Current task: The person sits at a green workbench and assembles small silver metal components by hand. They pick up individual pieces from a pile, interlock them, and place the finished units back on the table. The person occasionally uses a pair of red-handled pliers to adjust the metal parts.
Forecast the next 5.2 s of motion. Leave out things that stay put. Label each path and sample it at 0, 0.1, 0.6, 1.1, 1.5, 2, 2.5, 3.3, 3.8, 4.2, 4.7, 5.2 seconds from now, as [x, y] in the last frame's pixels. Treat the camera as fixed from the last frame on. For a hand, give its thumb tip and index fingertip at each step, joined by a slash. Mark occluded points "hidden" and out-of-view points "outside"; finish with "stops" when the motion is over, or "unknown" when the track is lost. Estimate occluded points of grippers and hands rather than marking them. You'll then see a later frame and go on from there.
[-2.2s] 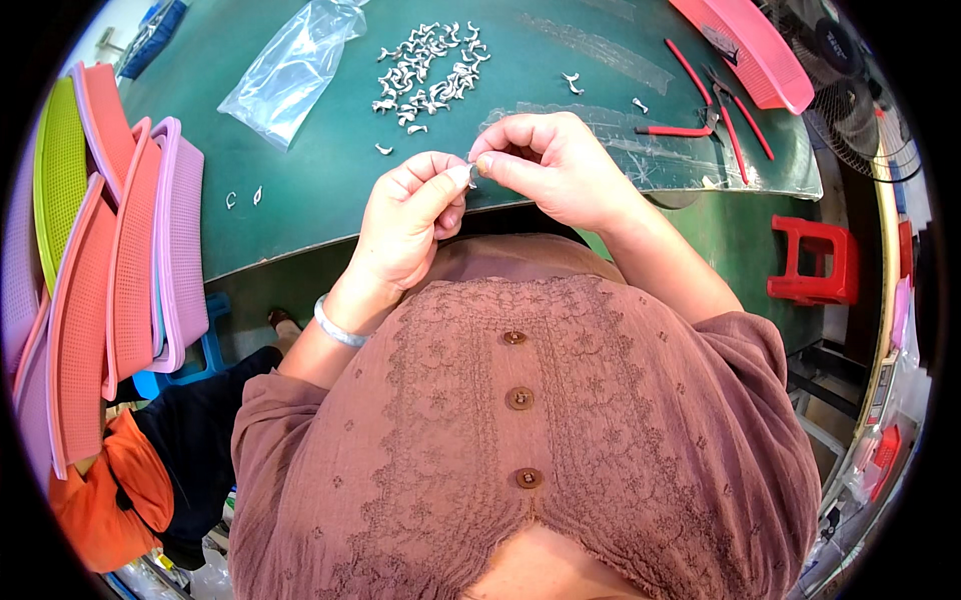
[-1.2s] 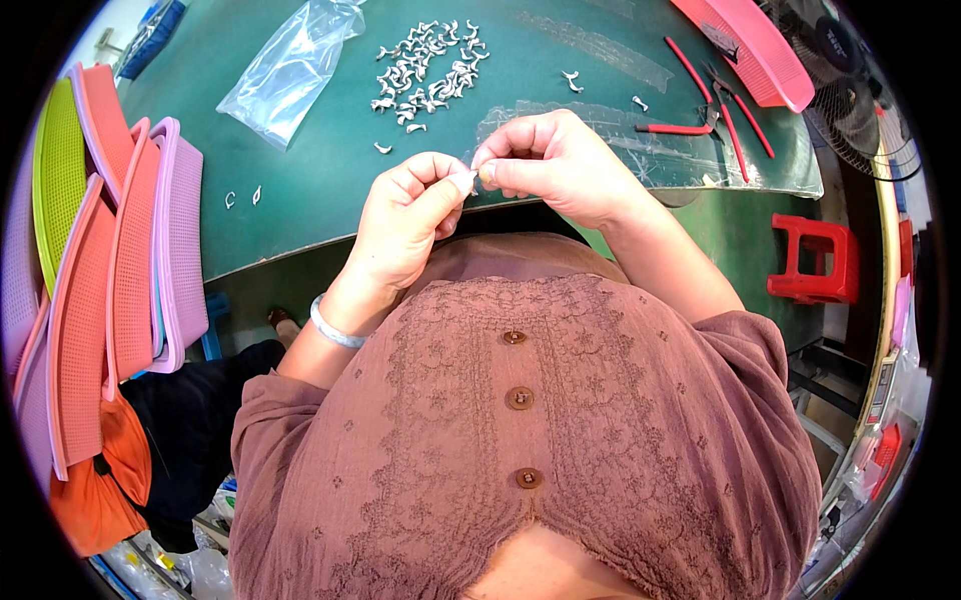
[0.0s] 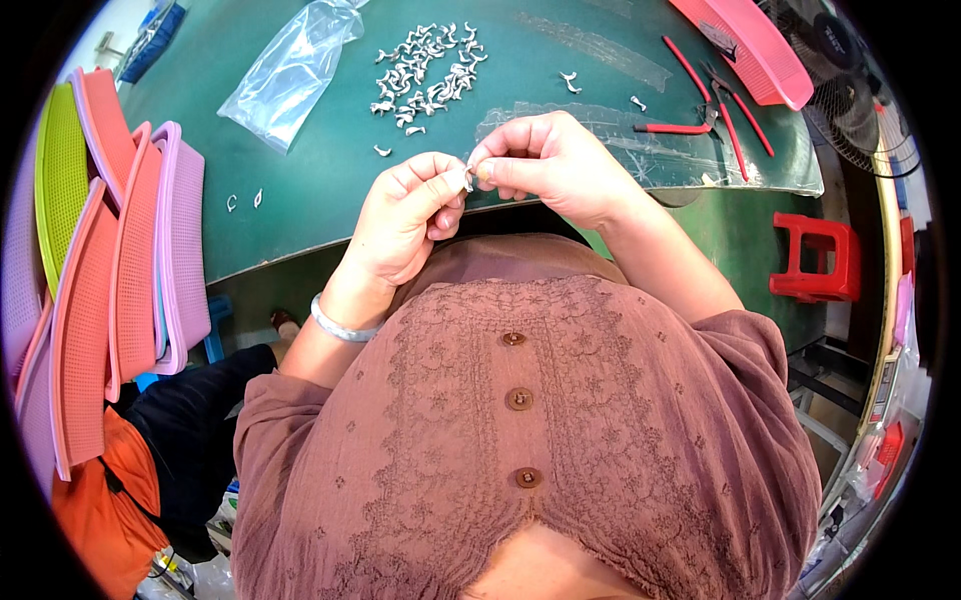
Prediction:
red-handled long-nose pliers: [730, 109] [730, 109] [730, 109] [730, 109] [730, 109] [730, 109] [734, 108] [578, 166] stops
small curved silver metal piece: [468, 178] [469, 178] [471, 183] [473, 185] [475, 175] [479, 149] [493, 144] [484, 161] [489, 166] [490, 165] [491, 164] hidden
left hand: [458, 171]/[463, 179] [458, 172]/[464, 180] [461, 176]/[465, 183] [468, 178]/[469, 185] [466, 168]/[468, 174] [478, 153]/[481, 160] [483, 151]/[490, 156] [479, 166]/[481, 172] [483, 170]/[485, 177] unknown
right hand: [481, 170]/[474, 171] [483, 172]/[476, 172] [485, 174]/[478, 176] [486, 179]/[481, 177] [488, 169]/[487, 170] [672, 100]/[693, 76] [740, 135]/[750, 96] [624, 191]/[605, 137] [620, 198]/[600, 145] [619, 200]/[601, 150] stops

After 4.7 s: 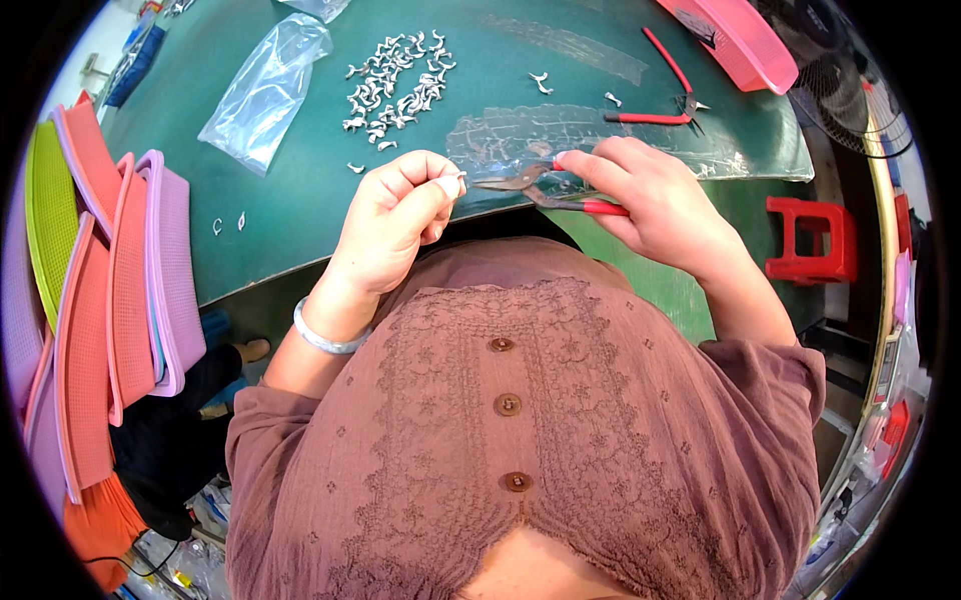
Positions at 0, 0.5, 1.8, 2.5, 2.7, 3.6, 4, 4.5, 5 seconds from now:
red-handled long-nose pliers: [550, 184] [547, 177] [559, 167] [548, 180] [548, 179] [738, 109] [721, 91] [727, 98] [727, 98]
small curved silver metal piece: [461, 175] hidden [458, 173] [461, 175] [460, 176] [449, 144] [451, 134] [486, 140] hidden
right hand: [599, 202]/[576, 160] [593, 204]/[570, 156] [602, 192]/[582, 151] [593, 204]/[571, 158] [591, 205]/[571, 159] [718, 112]/[743, 95] [710, 101]/[735, 86] [502, 172]/[505, 142] [524, 95]/[525, 86]

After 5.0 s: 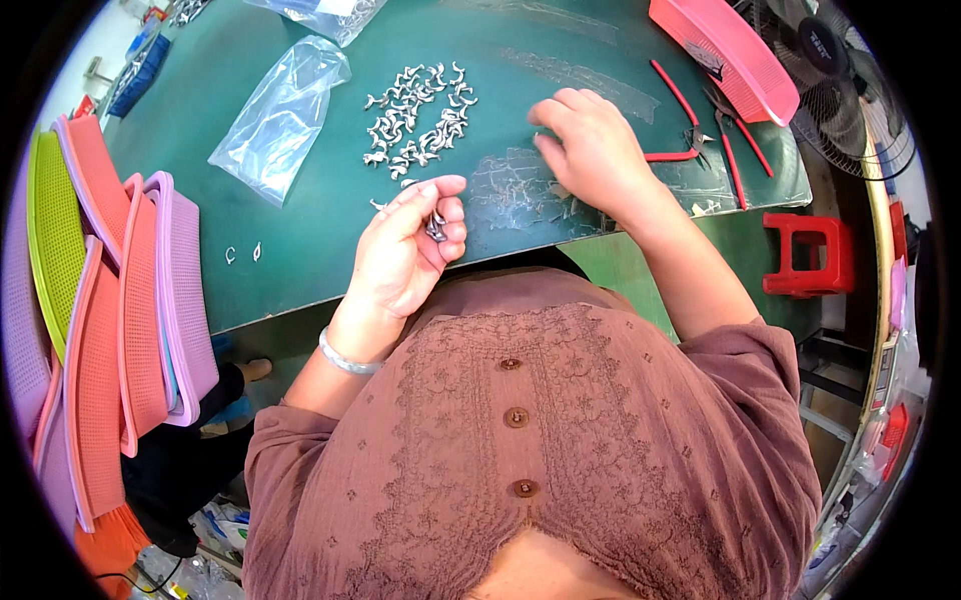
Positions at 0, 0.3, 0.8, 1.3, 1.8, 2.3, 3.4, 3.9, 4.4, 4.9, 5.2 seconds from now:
small curved silver metal piece: hidden hidden [459, 140] [451, 182] [452, 184] [451, 186] [455, 184] [460, 180] stops
left hand: [430, 186]/[459, 184] [407, 190]/[445, 168] [413, 185]/[447, 179] [434, 186]/[446, 188] [433, 187]/[444, 195] [430, 187]/[444, 193] [428, 185]/[450, 192] [424, 184]/[459, 182] [417, 184]/[456, 172] [415, 184]/[454, 171] [425, 196]/[451, 170]
right hand: [543, 135]/[544, 126] [470, 135]/[477, 125] [472, 146]/[475, 139] [471, 187]/[479, 182] [476, 193]/[475, 180] [469, 199]/[486, 191] [472, 193]/[474, 183] [478, 190]/[480, 179] stops

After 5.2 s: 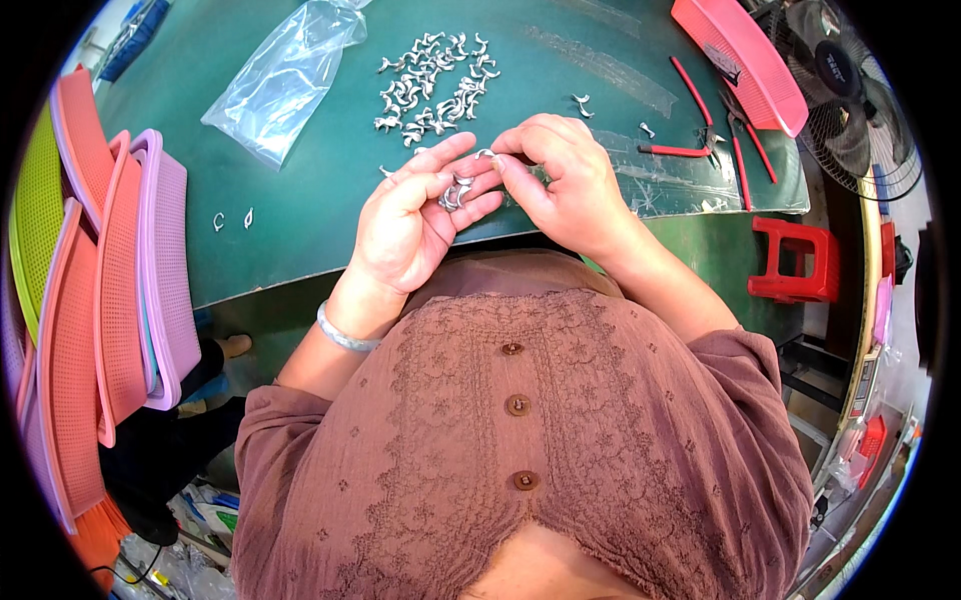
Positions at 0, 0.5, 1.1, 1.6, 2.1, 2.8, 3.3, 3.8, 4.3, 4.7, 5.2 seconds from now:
handful of silver metal pieces: [455, 193] [455, 192] [431, 190] [432, 194] hidden hidden hidden [453, 210] [449, 205] stops
small curved silver metal piece: [485, 153] [484, 155] [475, 154] [497, 144] [495, 161] [465, 160] [480, 144] [476, 152] [476, 155] [492, 151] [485, 149]
left hand: [442, 166]/[470, 141] [448, 165]/[469, 139] [421, 163]/[461, 132] [434, 161]/[450, 133] [454, 165]/[459, 133] [456, 166]/[453, 128] [460, 163]/[472, 152] [464, 162]/[473, 168] [467, 166]/[472, 166] [451, 169]/[467, 163] [457, 159]/[474, 150]
right hand: [504, 162]/[509, 156] [503, 164]/[507, 156] [496, 166]/[494, 154] [509, 141]/[502, 127] [508, 156]/[492, 150] [474, 162]/[472, 166] [493, 147]/[487, 147] [493, 157]/[490, 148] [494, 160]/[488, 153] [503, 150]/[491, 137] [499, 149]/[487, 140]

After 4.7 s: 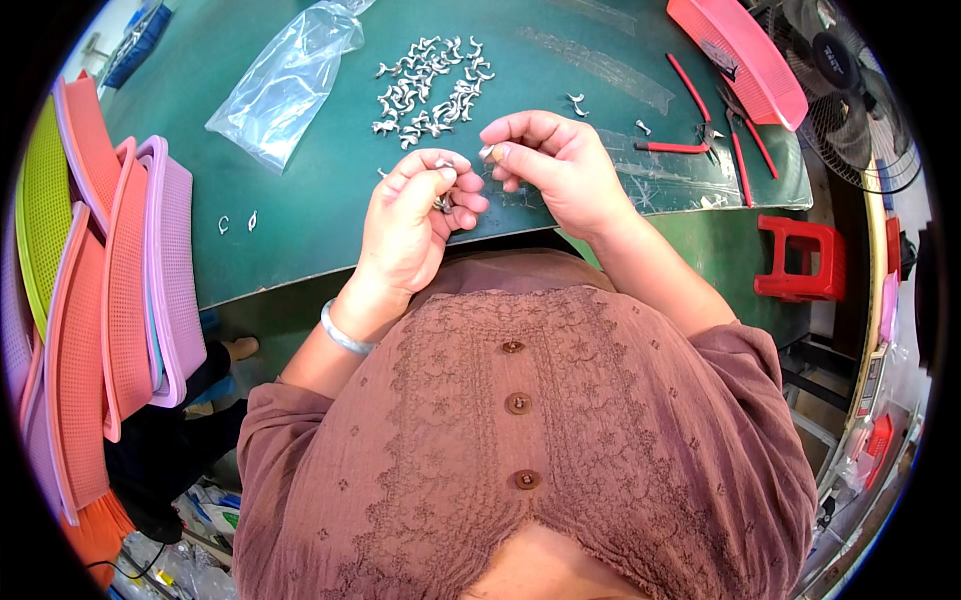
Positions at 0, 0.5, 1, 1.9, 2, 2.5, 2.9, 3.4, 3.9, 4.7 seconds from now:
handful of silver metal pieces: [443, 202] [448, 199] [455, 210] [451, 178] [450, 177] [448, 172] [443, 170] [439, 175] [418, 175] [424, 189]
left hand: [447, 171]/[462, 164] [453, 160]/[469, 152] [468, 167]/[475, 157] [409, 139]/[470, 128] [406, 139]/[467, 128] [401, 140]/[465, 124] [392, 138]/[463, 123] [392, 136]/[467, 124] [380, 145]/[434, 135] [395, 155]/[443, 147]
right hand: [498, 151]/[486, 138] [494, 149]/[482, 141] [490, 156]/[481, 147] [491, 169]/[470, 153] [494, 171]/[479, 160] [484, 183]/[487, 177] [475, 189]/[473, 178] [460, 188]/[455, 171] [506, 188]/[494, 168] [485, 187]/[482, 175]

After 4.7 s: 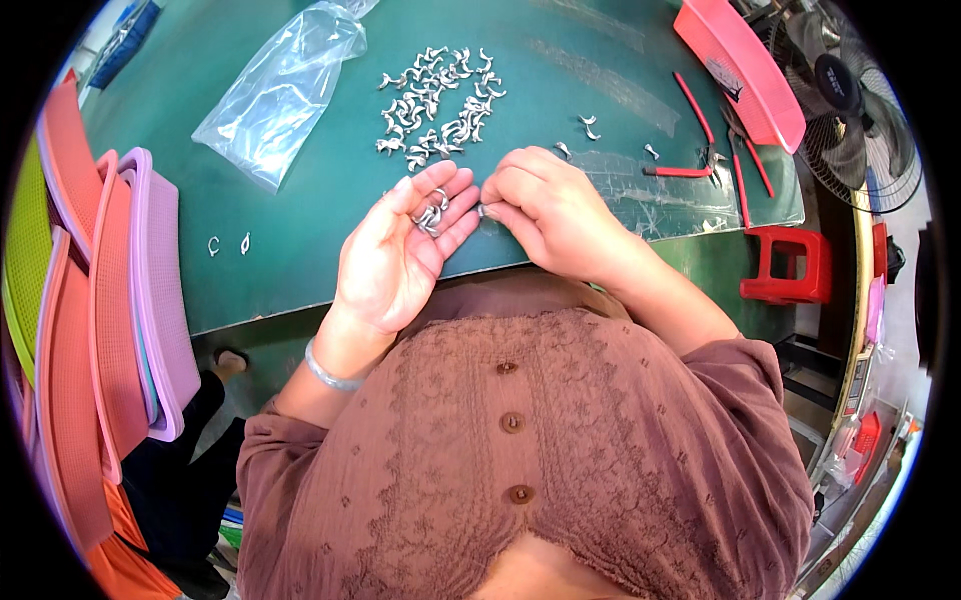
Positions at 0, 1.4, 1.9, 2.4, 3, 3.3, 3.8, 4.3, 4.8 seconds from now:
handful of silver metal pieces: [431, 214] [431, 223] [433, 224] [443, 223] [449, 228] [450, 230] hidden hidden hidden
small curved silver metal piece: hidden hidden [468, 141] [467, 183] [478, 180] [480, 180] [490, 182] [504, 191] [607, 157]
left hand: [401, 177]/[450, 168] [426, 184]/[456, 184] [430, 184]/[458, 183] [451, 175]/[458, 183] [455, 182]/[466, 184] [459, 184]/[468, 183] [471, 185]/[478, 183] [487, 192]/[494, 190] [488, 193]/[499, 193]
right hand: [495, 214]/[493, 201] [492, 138]/[487, 131] [479, 150]/[482, 141] [483, 181]/[481, 175] [500, 189]/[493, 175] [501, 191]/[494, 178] [505, 193]/[499, 179] [524, 195]/[523, 187] [622, 160]/[623, 154]

